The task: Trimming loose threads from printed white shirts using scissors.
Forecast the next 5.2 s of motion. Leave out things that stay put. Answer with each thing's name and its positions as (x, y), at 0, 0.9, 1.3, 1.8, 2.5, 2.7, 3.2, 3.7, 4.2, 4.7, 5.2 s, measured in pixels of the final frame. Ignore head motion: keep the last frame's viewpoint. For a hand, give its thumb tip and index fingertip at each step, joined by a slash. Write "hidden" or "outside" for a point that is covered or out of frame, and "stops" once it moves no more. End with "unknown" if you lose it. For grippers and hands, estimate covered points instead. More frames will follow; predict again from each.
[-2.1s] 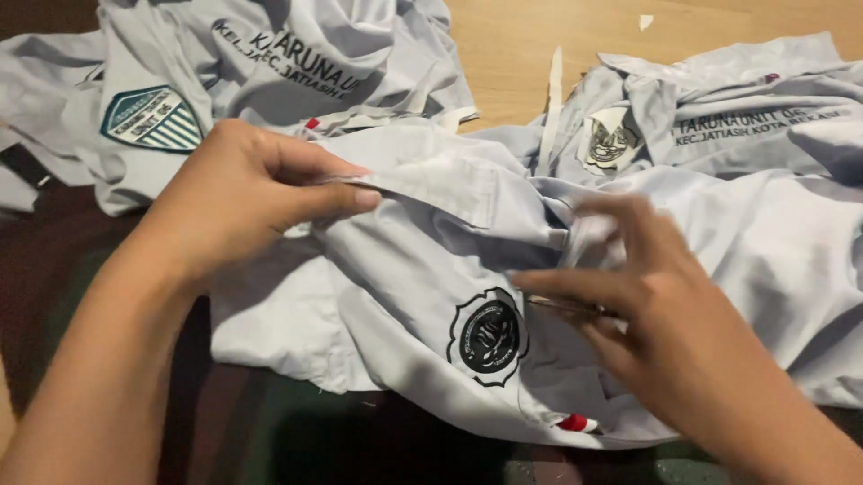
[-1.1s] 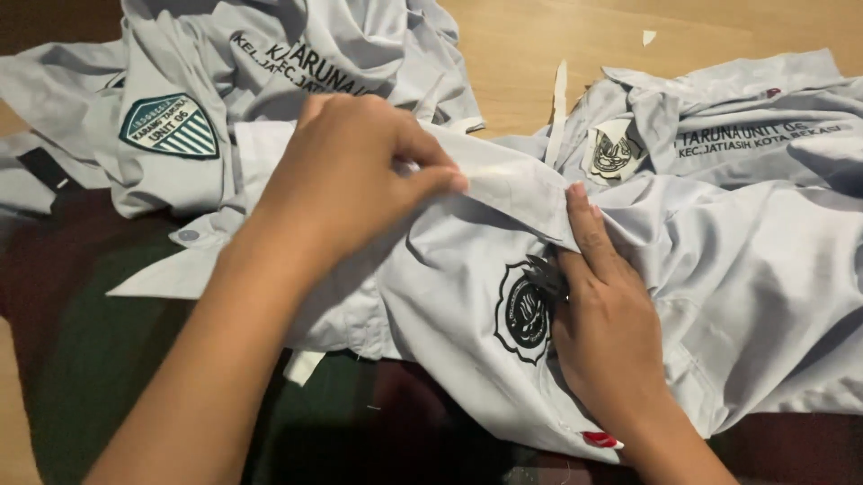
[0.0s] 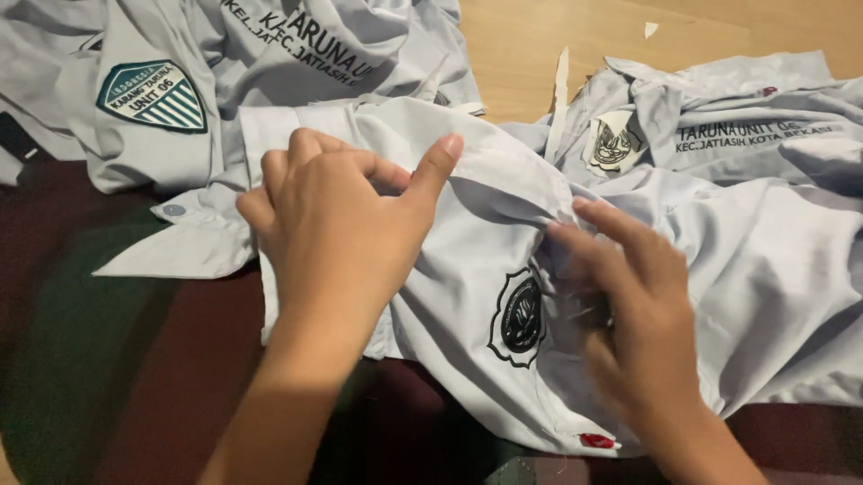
white shirt with round black emblem: (560, 290) (544, 294) (534, 293) (535, 291) (541, 290) (542, 291) (544, 291) (540, 291) (538, 293) (539, 284) (541, 272)
black thread snips: (583, 299) (473, 208) (458, 202) (517, 196) (539, 175) (569, 149) (515, 176) (529, 190) (517, 196) (490, 178) (593, 208)
left hand: (455, 143)/(410, 197) (399, 149)/(412, 155) (401, 145)/(409, 144) (405, 143)/(416, 146) (497, 172)/(482, 134) (465, 161)/(456, 130) (461, 161)/(456, 163) (468, 155)/(443, 171) (463, 140)/(453, 165) (468, 142)/(454, 164) (417, 102)/(405, 204)
right hand: (580, 299)/(556, 233) (458, 221)/(453, 163) (455, 218)/(449, 165) (452, 205)/(511, 134) (502, 157)/(529, 208) (500, 160)/(507, 140) (477, 181)/(514, 226) (488, 187)/(522, 225) (489, 196)/(491, 175) (490, 186)/(485, 188) (507, 245)/(546, 183)

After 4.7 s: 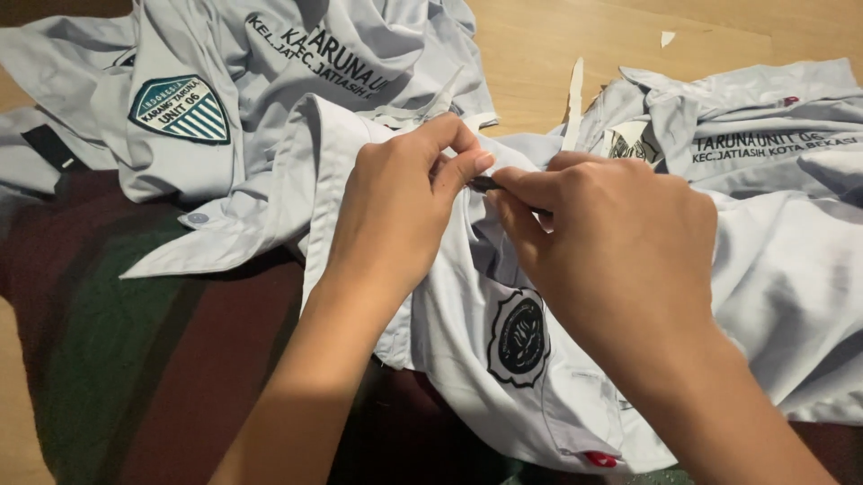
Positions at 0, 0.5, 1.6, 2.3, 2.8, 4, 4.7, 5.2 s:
white shirt with round black emblem: (553, 296) (555, 287) (557, 257) (541, 253) (534, 257) (536, 253) (545, 263) (548, 256)
black thread snips: (506, 191) (608, 222) (618, 169) (710, 145) (601, 161) (738, 198) (505, 193) (693, 176)
left hand: (484, 156)/(470, 177) (436, 119)/(423, 218) (395, 139)/(448, 145) (430, 213)/(465, 196) (387, 179)/(440, 192) (399, 181)/(446, 203) (390, 179)/(445, 223) (448, 196)/(439, 191)
right hand: (506, 199)/(500, 201) (521, 258)/(561, 196) (549, 167)/(556, 160) (646, 130)/(673, 164) (518, 172)/(526, 134) (698, 132)/(723, 165) (429, 185)/(432, 190) (656, 142)/(669, 151)

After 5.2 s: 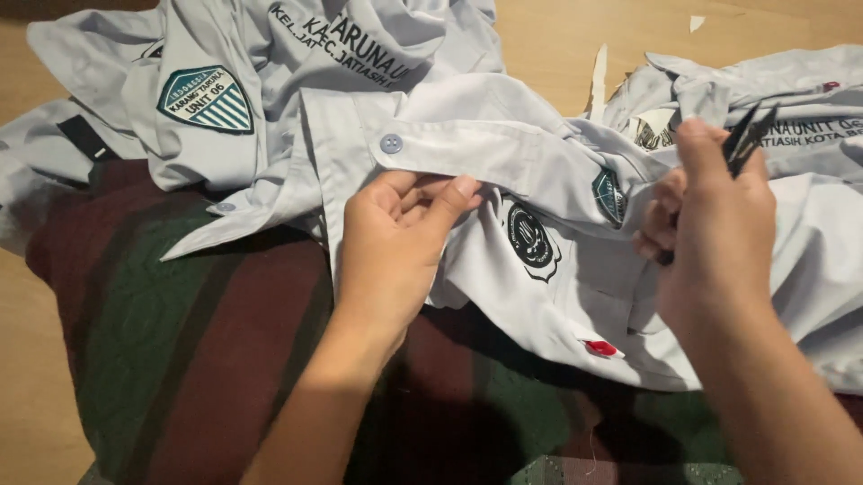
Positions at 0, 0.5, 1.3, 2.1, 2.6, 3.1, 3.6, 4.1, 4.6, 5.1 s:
white shirt with round black emblem: (573, 242) (574, 257) (603, 248) (633, 280) (590, 211) (569, 201) (600, 230) (601, 232) (603, 234) (603, 241)
black thread snips: (728, 162) (540, 204) (769, 203) (848, 205) outside (698, 181) (741, 192) (784, 170) outside outside
left hand: (472, 182)/(463, 177) (464, 207)/(428, 175) (556, 263)/(543, 155) (653, 261)/(639, 215) outside (640, 180)/(600, 163) (556, 106)/(573, 112) (542, 71)/(552, 122) (550, 51)/(507, 66) (619, 186)/(597, 122)
right hand: (689, 126)/(702, 135) (504, 211)/(518, 184) (748, 198)/(750, 169) (760, 201)/(791, 151) outside (625, 171)/(668, 186) (750, 125)/(704, 201) (705, 174)/(716, 201) (784, 171)/(746, 166) outside

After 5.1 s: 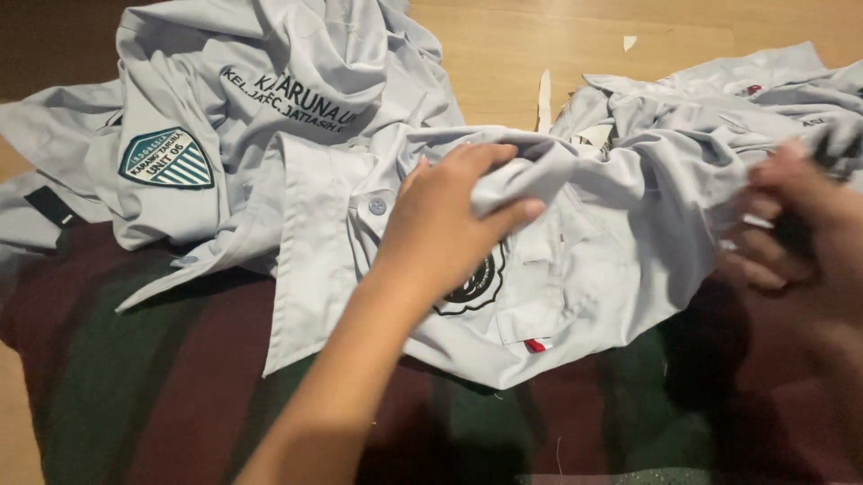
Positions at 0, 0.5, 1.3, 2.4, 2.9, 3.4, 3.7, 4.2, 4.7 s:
white shirt with round black emblem: (539, 256) (517, 251) (507, 247) (498, 252) (510, 250) (501, 248) (498, 249) stops
black thread snips: (809, 182) (761, 177) (567, 182) (476, 218) (658, 152) (576, 177) (605, 173) (557, 188) (602, 184)
left hand: (536, 207)/(514, 151) (436, 107)/(463, 108) (382, 131)/(415, 138) (374, 130)/(416, 147) (480, 168)/(434, 128) (446, 202)/(442, 165) (441, 205)/(438, 169) (438, 208)/(440, 171) (433, 210)/(435, 175)
right hand: (771, 145)/(770, 185) (667, 199)/(661, 189) (518, 181)/(509, 174) (461, 235)/(415, 208) (578, 164)/(585, 146) (514, 190)/(520, 193) (573, 160)/(576, 184) (540, 206)/(513, 187) (561, 184)/(561, 171)

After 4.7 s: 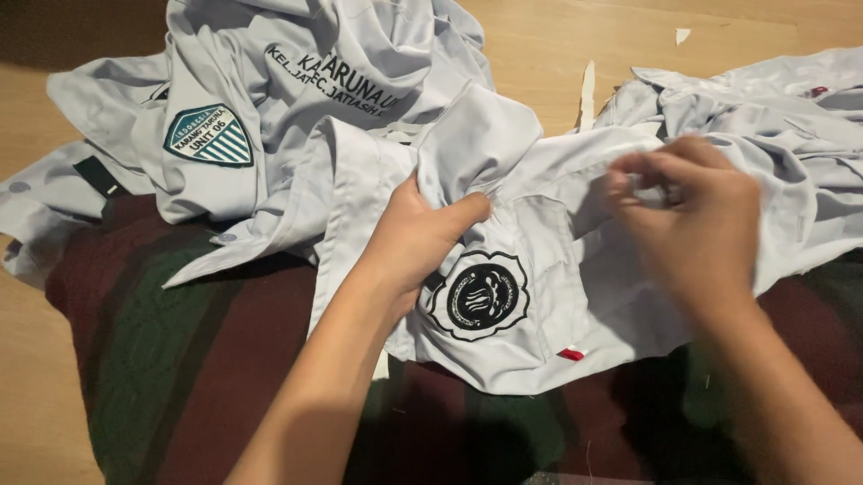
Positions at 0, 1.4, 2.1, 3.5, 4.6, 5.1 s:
white shirt with round black emblem: (539, 249) (548, 262) (550, 258) (548, 258) (547, 262) (547, 267)
black thread snips: (658, 189) (591, 216) (615, 219) (632, 175) (579, 196) (596, 218)
left hand: (482, 206)/(483, 169) (535, 173)/(502, 203) (535, 178)/(500, 207) (531, 179)/(500, 214) (543, 200)/(546, 193) (526, 164)/(548, 149)
right hand: (613, 185)/(613, 172) (572, 218)/(583, 185) (591, 208)/(608, 178) (606, 172)/(619, 140) (577, 205)/(577, 181) (547, 194)/(579, 215)

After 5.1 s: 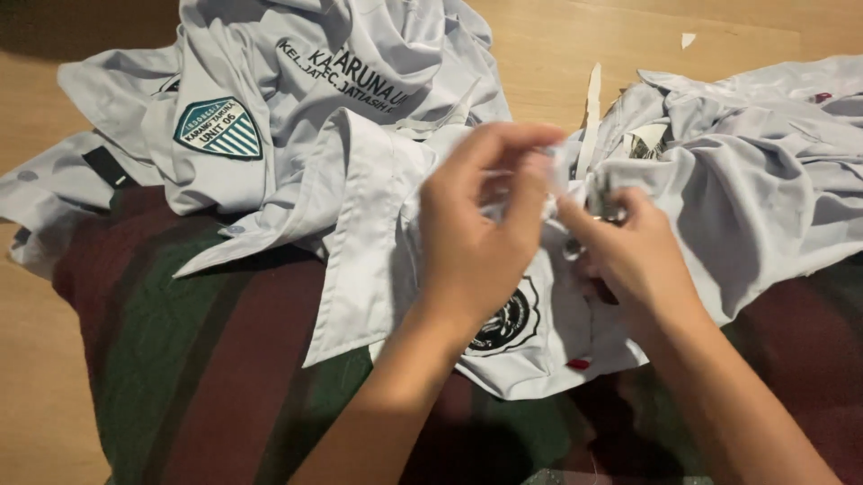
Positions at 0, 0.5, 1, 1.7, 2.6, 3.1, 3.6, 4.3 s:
white shirt with round black emblem: (556, 263) (596, 194) (614, 196) (641, 244) (617, 275) (633, 255) (644, 272) (637, 289)
black thread snips: (603, 216) (744, 149) (768, 177) (766, 276) (795, 285) (816, 292) (827, 228) hidden
left hand: (539, 159)/(560, 144) (580, 91)/(591, 103) (629, 161)/(625, 206) (592, 272)/(603, 193) (533, 210)/(532, 187) (627, 298)/(622, 253) (707, 243)/(705, 238) (599, 290)/(655, 269)
right hand: (554, 191)/(586, 213) (732, 115)/(792, 111) (714, 165)/(734, 145) (706, 281)/(702, 290) (683, 275)/(669, 326) (788, 249)/(718, 323) (739, 187)/(747, 221) (759, 248)/(725, 272)

